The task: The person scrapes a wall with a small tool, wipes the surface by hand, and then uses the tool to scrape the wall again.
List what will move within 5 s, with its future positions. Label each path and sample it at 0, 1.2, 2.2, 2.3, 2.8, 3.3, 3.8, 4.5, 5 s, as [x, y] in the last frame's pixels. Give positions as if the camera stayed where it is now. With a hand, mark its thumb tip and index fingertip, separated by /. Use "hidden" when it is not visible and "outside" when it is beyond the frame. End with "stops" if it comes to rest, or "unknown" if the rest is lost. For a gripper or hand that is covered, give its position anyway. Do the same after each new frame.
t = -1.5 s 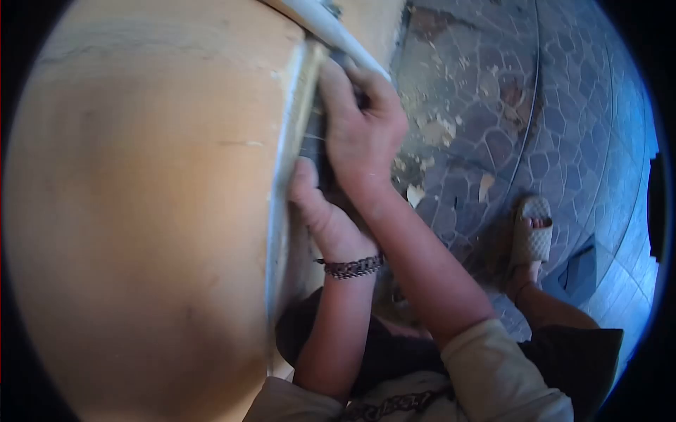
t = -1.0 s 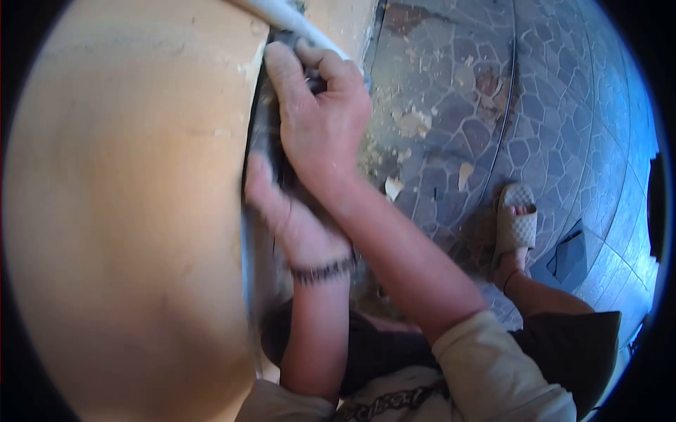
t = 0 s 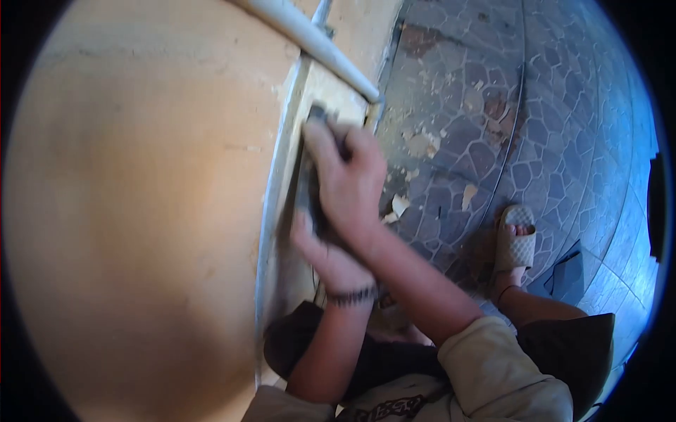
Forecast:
dark gray sanding block: [308, 177] [299, 228] [343, 165] [336, 183] [343, 160] [344, 165] [336, 183] [331, 187] [326, 217]
left hand: [291, 211]/[320, 169] [282, 261]/[305, 223] [331, 238]/[332, 233] [329, 239]/[330, 234] [330, 242]/[330, 238] [326, 235]/[325, 231] [316, 249]/[308, 242] [354, 295]/[346, 282] [337, 296]/[327, 287]
right hand: [312, 130]/[327, 130] [300, 210]/[318, 182] [351, 147]/[360, 139] [345, 155]/[354, 144] [349, 139]/[359, 130] [346, 154]/[357, 134] [339, 176]/[353, 154] [334, 177]/[352, 155] [323, 214]/[333, 189]

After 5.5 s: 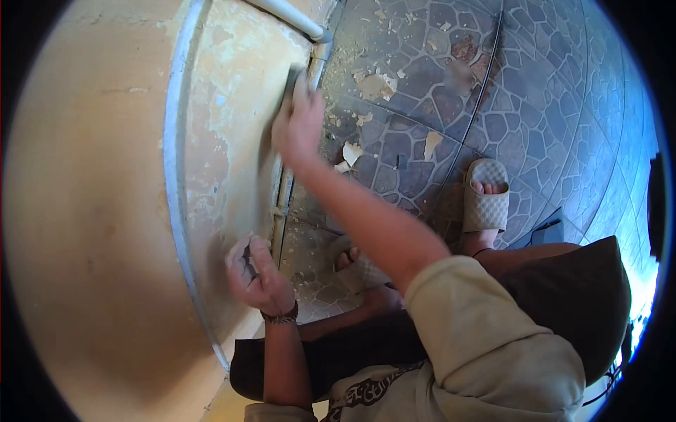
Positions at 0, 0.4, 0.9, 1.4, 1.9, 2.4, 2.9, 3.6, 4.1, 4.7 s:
dark gray sanding block: [283, 113] [274, 158] [275, 180] [285, 159] [279, 172] [278, 173] [284, 140] [285, 142] [287, 144] [292, 115]
left hand: [253, 244]/[246, 236] [261, 234]/[256, 229] [273, 219]/[279, 219] [291, 192]/[289, 190] [277, 193]/[279, 190] [284, 184]/[274, 195] [296, 151]/[281, 165] [296, 151]/[284, 159] [299, 155]/[285, 159] [294, 137]/[291, 146]
right hand: [288, 103]/[301, 76] [280, 140]/[292, 116] [274, 177]/[292, 154] [280, 146]/[291, 115] [272, 165]/[284, 138] [276, 167]/[285, 141] [286, 138]/[295, 107] [284, 135]/[294, 105] [283, 132]/[296, 103] [291, 102]/[305, 77]

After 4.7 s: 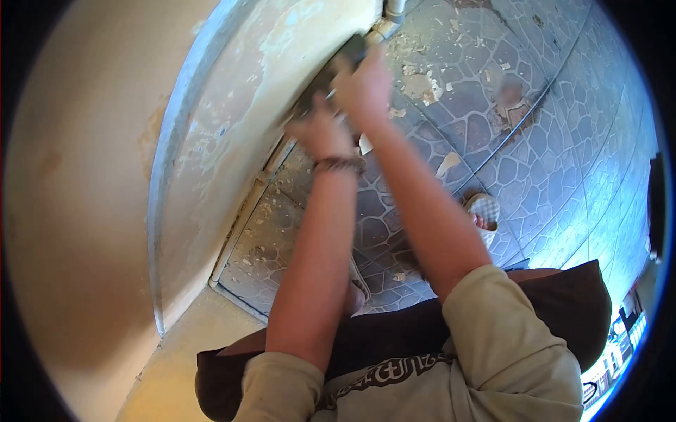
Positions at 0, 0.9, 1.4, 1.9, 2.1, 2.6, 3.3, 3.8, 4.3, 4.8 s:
dark gray sanding block: [328, 78] [290, 124] [280, 139] [314, 94] [330, 70] [394, 58] [400, 45] [402, 43] [402, 31] [403, 25]
left hand: [319, 102]/[306, 111] [299, 141]/[293, 145] [262, 157]/[266, 154] [277, 152]/[248, 154] [286, 159]/[265, 95] [298, 52]/outside [285, 99]/[317, 36] [262, 131]/[295, 81] [269, 122]/[291, 55] [267, 115]/[284, 43]
right hand: [339, 64]/[364, 46] [297, 120]/[321, 92] [281, 136]/[306, 103] [334, 72]/[366, 68] [361, 49]/[368, 53] [417, 40]/[393, 43] [420, 29]/[403, 29] [427, 27]/[411, 26] [443, 17]/[415, 6] outside

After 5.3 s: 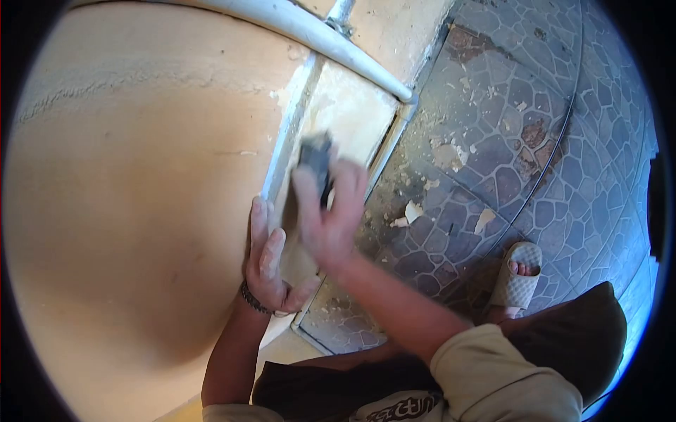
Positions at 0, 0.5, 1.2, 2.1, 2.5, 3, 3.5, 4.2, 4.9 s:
dark gray sanding block: [311, 185] [336, 131] [312, 179] [318, 178] [331, 164] [333, 164] [320, 143] [347, 137] [401, 221]
left hand: [315, 278]/[277, 224] [327, 291]/[283, 223] [328, 294]/[282, 224] [332, 288]/[295, 223] [332, 289]/[298, 224] [333, 288]/[301, 224] [335, 290]/[290, 233] [337, 287]/[296, 232] [395, 293]/[364, 228]
right hand: [294, 175]/[327, 143] [341, 99]/[350, 104] [301, 154]/[318, 147] [305, 155]/[328, 137] [318, 131]/[339, 134] [321, 137]/[345, 130] [307, 121]/[333, 121] [356, 93]/[364, 97] [449, 174]/[376, 164]

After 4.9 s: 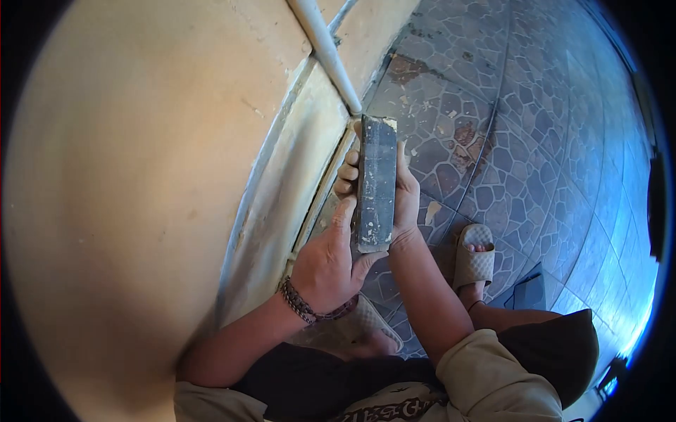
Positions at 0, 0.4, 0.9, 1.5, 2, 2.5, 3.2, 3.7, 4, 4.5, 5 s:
dark gray sanding block: [376, 185] [427, 154] [413, 219] [386, 248] [351, 226] [395, 167] [421, 188] [399, 194] [345, 191] [360, 214] [326, 194]
left hand: [380, 256]/[347, 192] [392, 234]/[415, 134] [444, 178]/[443, 126] [383, 113]/[379, 132] [298, 124]/[301, 122] [340, 197]/[331, 192] [329, 212]/[326, 211] [345, 213]/[341, 210] [329, 187]/[326, 164] [342, 195]/[320, 168] [268, 213]/[247, 210]
right hand: [409, 143]/[355, 137] [477, 124]/[414, 109] [451, 168]/[389, 178] [401, 178]/[335, 220] [377, 156]/[317, 197] [393, 193]/[408, 186] [420, 224]/[438, 198] [398, 217]/[411, 200] [378, 188]/[340, 221] [396, 201]/[361, 247] [403, 127]/[363, 166]

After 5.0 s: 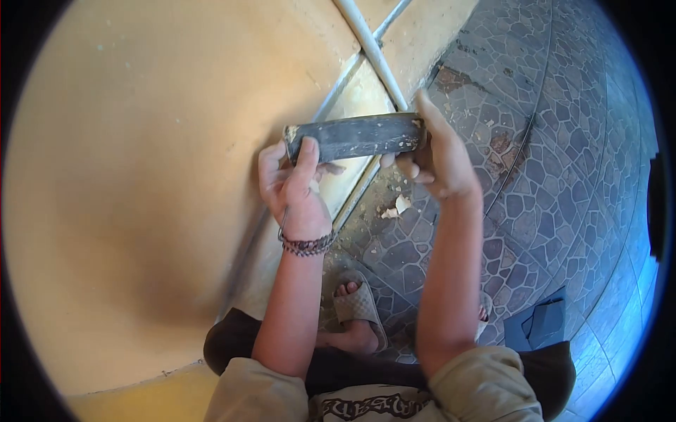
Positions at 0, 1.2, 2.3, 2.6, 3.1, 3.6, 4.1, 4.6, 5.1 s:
dark gray sanding block: [355, 137] [371, 159] [344, 166] [367, 148] [352, 138] [370, 113] [365, 124] [371, 110] [350, 130]
left hand: [312, 142]/[298, 142] [357, 192]/[351, 173] [334, 199]/[332, 192] [324, 196]/[312, 179] [332, 194]/[312, 160] [338, 200]/[312, 162] [344, 202]/[314, 163] [345, 205]/[317, 165] [349, 203]/[319, 160]
right hand: [413, 96]/[385, 124] [413, 127]/[384, 112] [350, 149]/[343, 141] [376, 127]/[376, 125] [354, 112]/[363, 120] [366, 94]/[380, 94] [362, 116]/[380, 103] [370, 103]/[389, 86] [349, 117]/[364, 106]

